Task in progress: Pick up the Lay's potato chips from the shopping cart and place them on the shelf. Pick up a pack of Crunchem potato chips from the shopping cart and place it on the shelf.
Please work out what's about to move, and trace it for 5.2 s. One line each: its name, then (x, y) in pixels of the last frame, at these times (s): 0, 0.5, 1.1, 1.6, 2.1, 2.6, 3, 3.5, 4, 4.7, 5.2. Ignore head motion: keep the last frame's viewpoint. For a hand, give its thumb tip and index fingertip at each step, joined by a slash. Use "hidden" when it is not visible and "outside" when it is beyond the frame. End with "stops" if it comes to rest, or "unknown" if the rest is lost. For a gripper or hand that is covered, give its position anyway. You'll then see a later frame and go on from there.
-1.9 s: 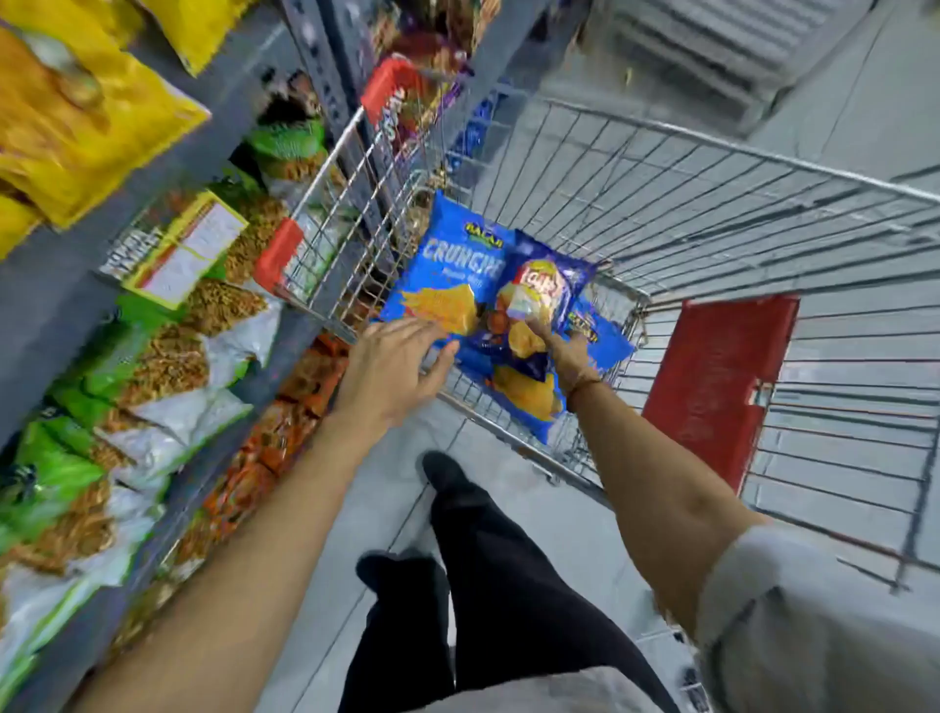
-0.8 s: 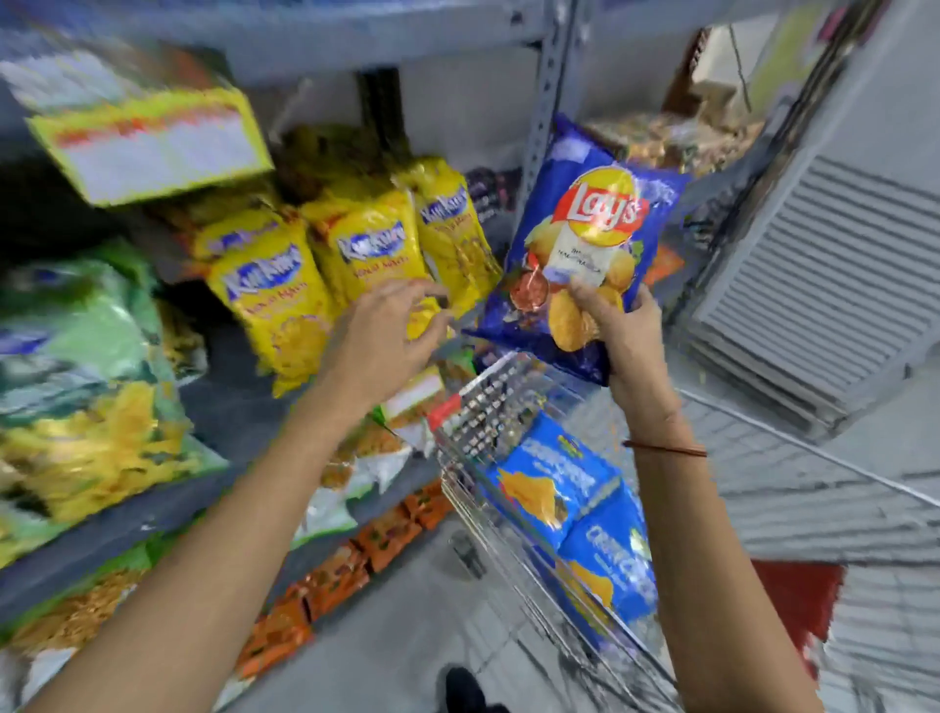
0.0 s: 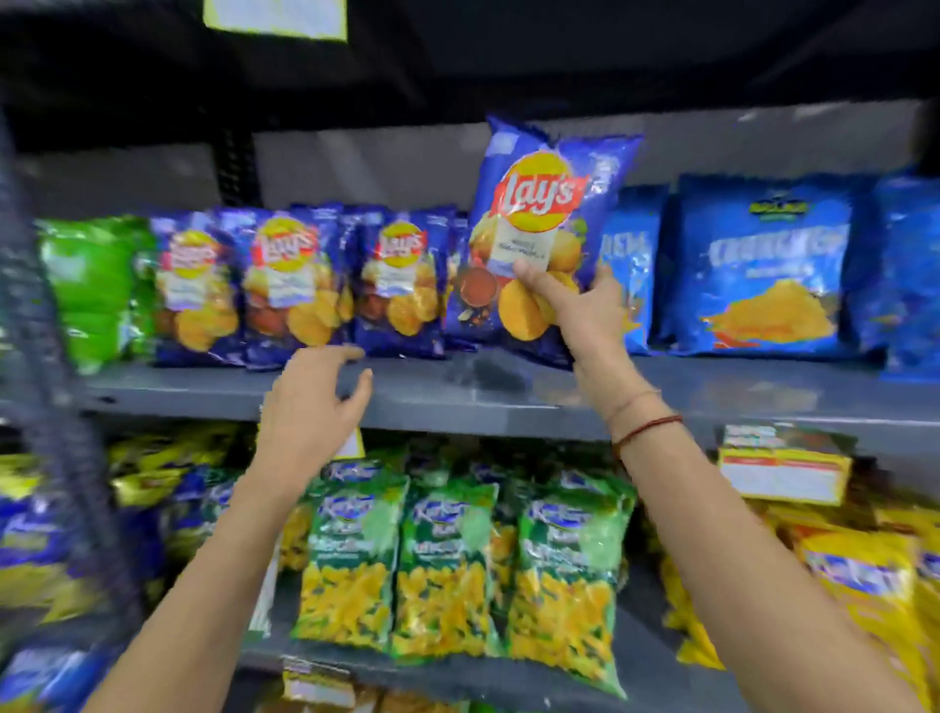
dark blue Lay's chips bag: (535, 240) (416, 293) (427, 295) stops
blue Crunchem chips bag: outside outside outside outside outside outside outside outside outside (922, 253) (832, 283)
left hand: (368, 376)/(355, 356) (342, 381)/(343, 396) (463, 358)/(462, 358) outside outside outside outside outside outside (875, 291)/(807, 225) (819, 300)/(759, 250)
right hand: (513, 269)/(539, 254) (394, 307)/(435, 294) (517, 308)/(550, 293) outside outside outside outside outside outside outside (882, 257)/(875, 272)

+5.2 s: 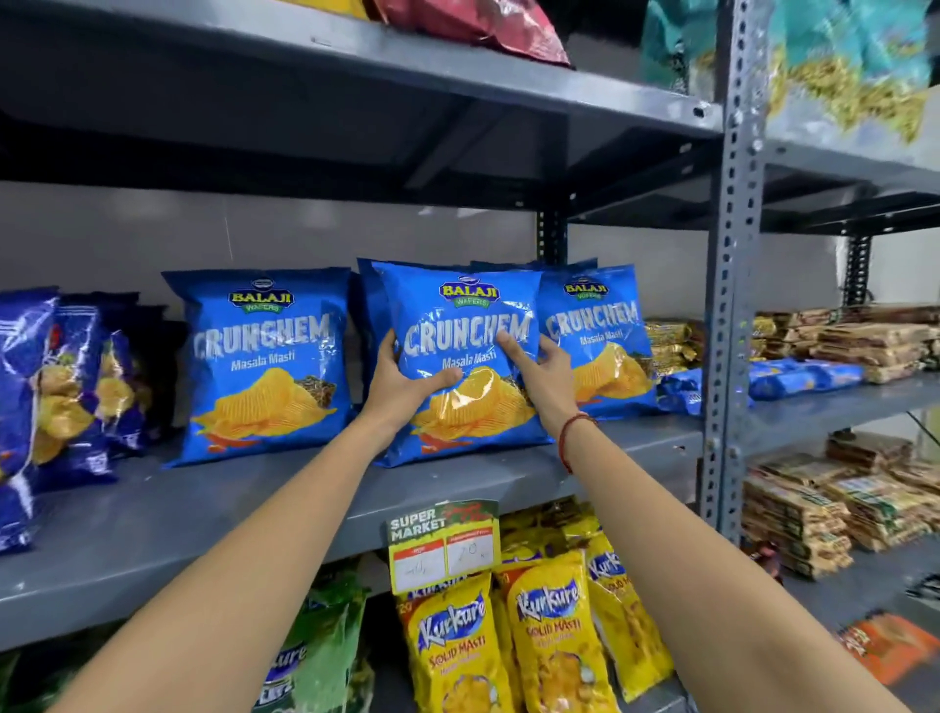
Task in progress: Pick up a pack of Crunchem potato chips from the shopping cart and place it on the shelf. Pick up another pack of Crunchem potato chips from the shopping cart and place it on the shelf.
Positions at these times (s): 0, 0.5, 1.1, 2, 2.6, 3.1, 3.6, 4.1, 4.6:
blue Crunchem chips bag: outside outside outside outside outside outside (732, 474) (411, 305) (242, 359)
left hand: (460, 374)/(415, 330) (500, 359)/(452, 314) (813, 706)/(800, 662) outside outside outside (681, 558)/(620, 486) (372, 407)/(326, 356) (235, 427)/(191, 399)
right hand: (496, 334)/(501, 344) (575, 349)/(579, 350) (860, 691)/(863, 701) outside outside outside (745, 539)/(772, 506) (417, 353)/(487, 318) (260, 376)/(318, 337)

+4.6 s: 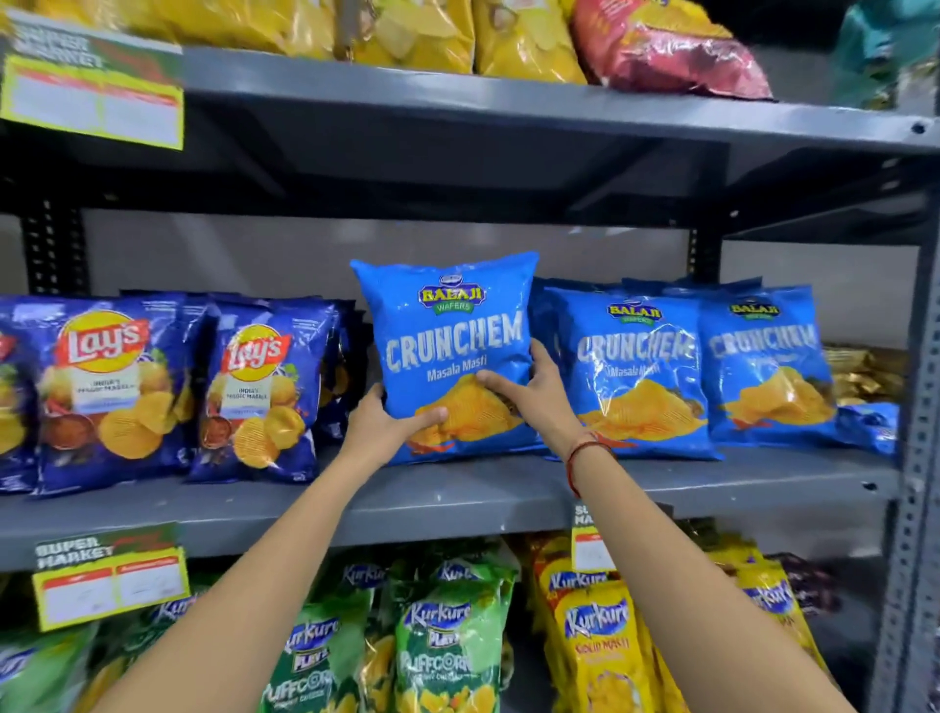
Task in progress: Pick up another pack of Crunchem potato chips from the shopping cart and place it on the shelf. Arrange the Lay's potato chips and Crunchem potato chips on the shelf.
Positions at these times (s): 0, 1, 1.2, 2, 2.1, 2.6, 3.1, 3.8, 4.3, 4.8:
dark blue Lay's chips bag: (260, 390) (260, 390) (256, 392) (248, 379) (240, 378) (251, 377) stops
left hand: (451, 411)/(410, 386) (253, 454)/(231, 425) (210, 480)/(173, 454) (195, 489)/(188, 501) (195, 490)/(188, 496) (196, 490)/(194, 493) (230, 453)/(223, 446) (441, 369)/(413, 361) (457, 389)/(425, 362) (446, 342)/(392, 315)
right hand: (473, 372)/(506, 343) (305, 398)/(348, 364) (245, 432)/(303, 397) (240, 426)/(304, 367) (238, 420)/(301, 342) (236, 425)/(308, 362) (304, 395)/(346, 347) (466, 402)/(507, 366) (481, 413)/(512, 367) (528, 388)/(563, 345)

